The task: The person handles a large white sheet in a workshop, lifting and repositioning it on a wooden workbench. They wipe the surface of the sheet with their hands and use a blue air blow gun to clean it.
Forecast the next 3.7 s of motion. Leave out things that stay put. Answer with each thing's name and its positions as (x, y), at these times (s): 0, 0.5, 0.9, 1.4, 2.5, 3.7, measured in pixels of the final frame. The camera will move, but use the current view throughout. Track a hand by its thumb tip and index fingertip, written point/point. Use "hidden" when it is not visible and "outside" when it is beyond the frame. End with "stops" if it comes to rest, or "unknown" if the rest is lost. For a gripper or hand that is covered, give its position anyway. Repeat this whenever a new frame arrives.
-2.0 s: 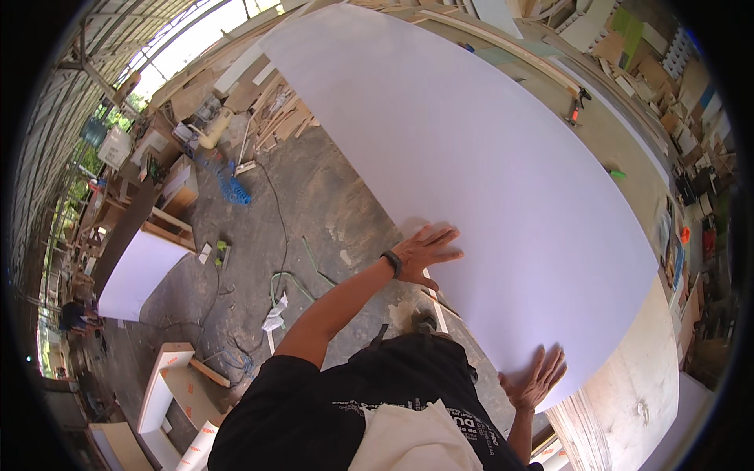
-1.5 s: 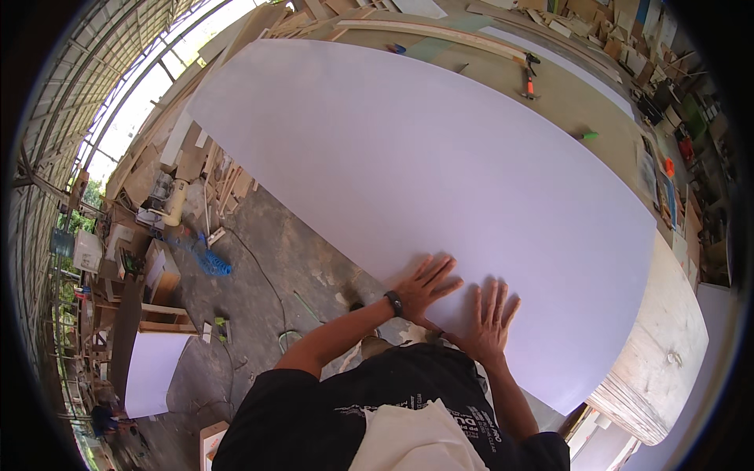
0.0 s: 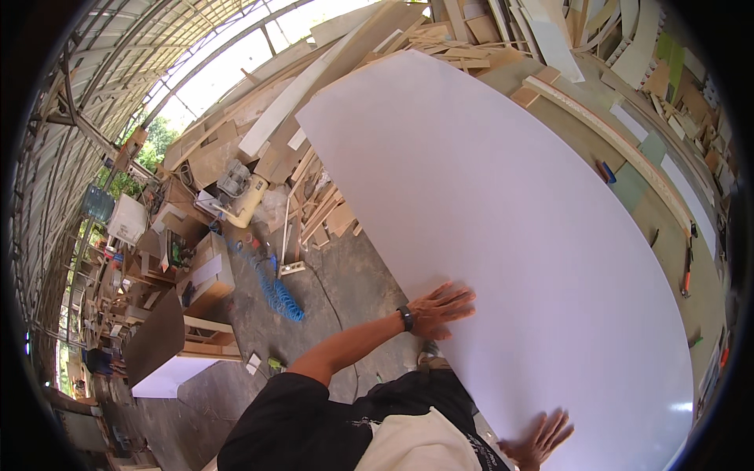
large white sheet: (524, 259) (524, 259) (524, 259) (524, 259) (396, 136) (404, 130)
left hand: (448, 336)/(472, 309) (403, 247)/(416, 218) (352, 153)/(339, 142) (322, 131)/(315, 140) (325, 135)/(332, 137) (325, 125)/(313, 126)
right hand: (502, 439)/(548, 413) (446, 358)/(495, 322) (396, 271)/(435, 233) (441, 258)/(471, 255) (448, 246)/(456, 265) (502, 100)/(517, 111)

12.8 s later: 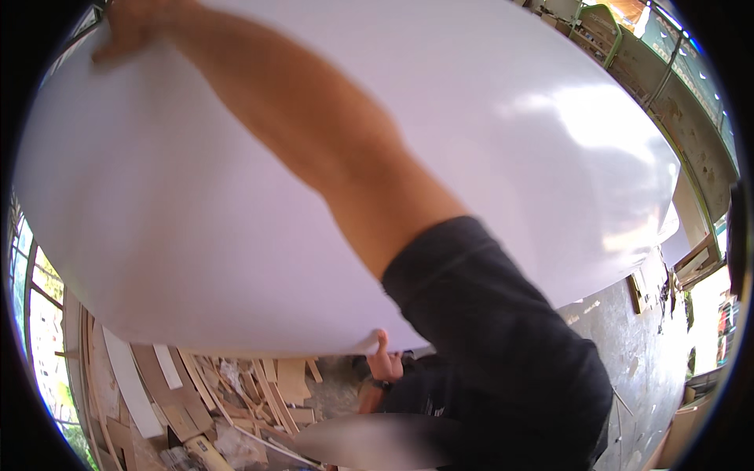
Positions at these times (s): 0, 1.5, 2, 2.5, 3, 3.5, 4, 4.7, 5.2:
large white sheet: (353, 177) (601, 223) stops
left hand: (381, 334)/(381, 330) (584, 280)/(581, 290) (611, 251)/(609, 254) (612, 245)/(609, 247) stops
right hand: (112, 72)/(134, 32) (592, 369)/(589, 369) (640, 302)/(636, 302) (644, 266)/(641, 267) (649, 267)/(645, 269) (644, 270)/(642, 272) (646, 270)/(643, 271) (646, 269)/(643, 272) (643, 276)/(641, 277)

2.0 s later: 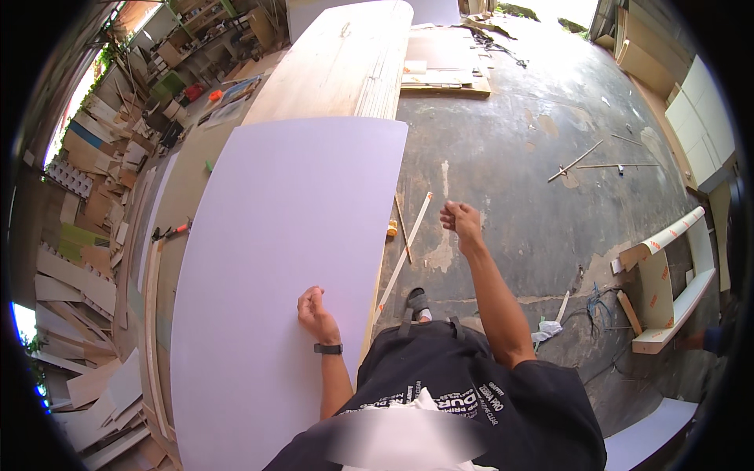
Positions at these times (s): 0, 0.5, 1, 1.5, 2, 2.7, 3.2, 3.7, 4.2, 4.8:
large white sheet: (277, 271) (277, 271) (277, 271) (277, 271) (277, 271) (277, 271) (277, 271) (277, 271) (277, 271) (265, 311)
left hand: (314, 291)/(320, 288) (315, 260)/(316, 266) (309, 268)/(311, 277) (307, 272)/(310, 281) (306, 273)/(310, 284) (307, 271)/(312, 282) (307, 273)/(311, 283) (306, 273)/(310, 282) (308, 272)/(312, 281) (312, 452)/(326, 464)
right hand: (449, 202)/(446, 207) (406, 133)/(405, 138) (410, 128)/(410, 136) (411, 135)/(413, 141) (412, 135)/(410, 141) (409, 135)/(412, 143) (422, 135)/(422, 139) (411, 134)/(411, 140) (439, 173)/(448, 181) (390, 210)/(391, 217)

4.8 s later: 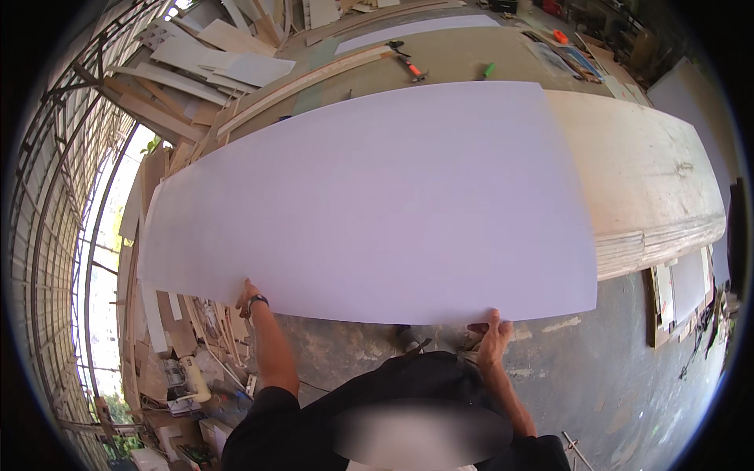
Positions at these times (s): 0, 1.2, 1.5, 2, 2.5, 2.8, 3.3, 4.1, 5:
large white sheet: (359, 206) (291, 254) (276, 253) (231, 278) (224, 312) (228, 320) (260, 323) (240, 407) (199, 462)
left hand: (250, 280)/(244, 292) (430, 304)/(445, 302) (229, 333)/(229, 328) (197, 350)/(199, 352) (215, 414)/(214, 411) (235, 443)/(235, 439) (262, 467)/(265, 462) outside outside
right hand: (497, 310)/(491, 310) (306, 341)/(308, 331) (321, 329)/(319, 323) (315, 331)/(320, 319) (300, 335)/(301, 327) (290, 342)/(291, 336) (318, 386)/(320, 381) (341, 351)/(363, 335) outside

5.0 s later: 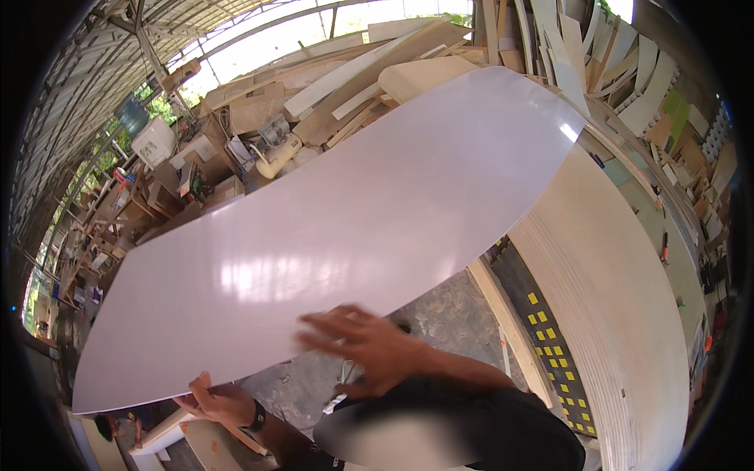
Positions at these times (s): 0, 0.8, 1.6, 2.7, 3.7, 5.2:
large white sheet: (348, 230) (120, 243) (672, 413) (619, 308) (632, 273) (693, 238)
left hand: (195, 370)/(193, 369) (111, 297)/(101, 284) outside (549, 252)/(539, 255) (567, 210)/(563, 220) unknown

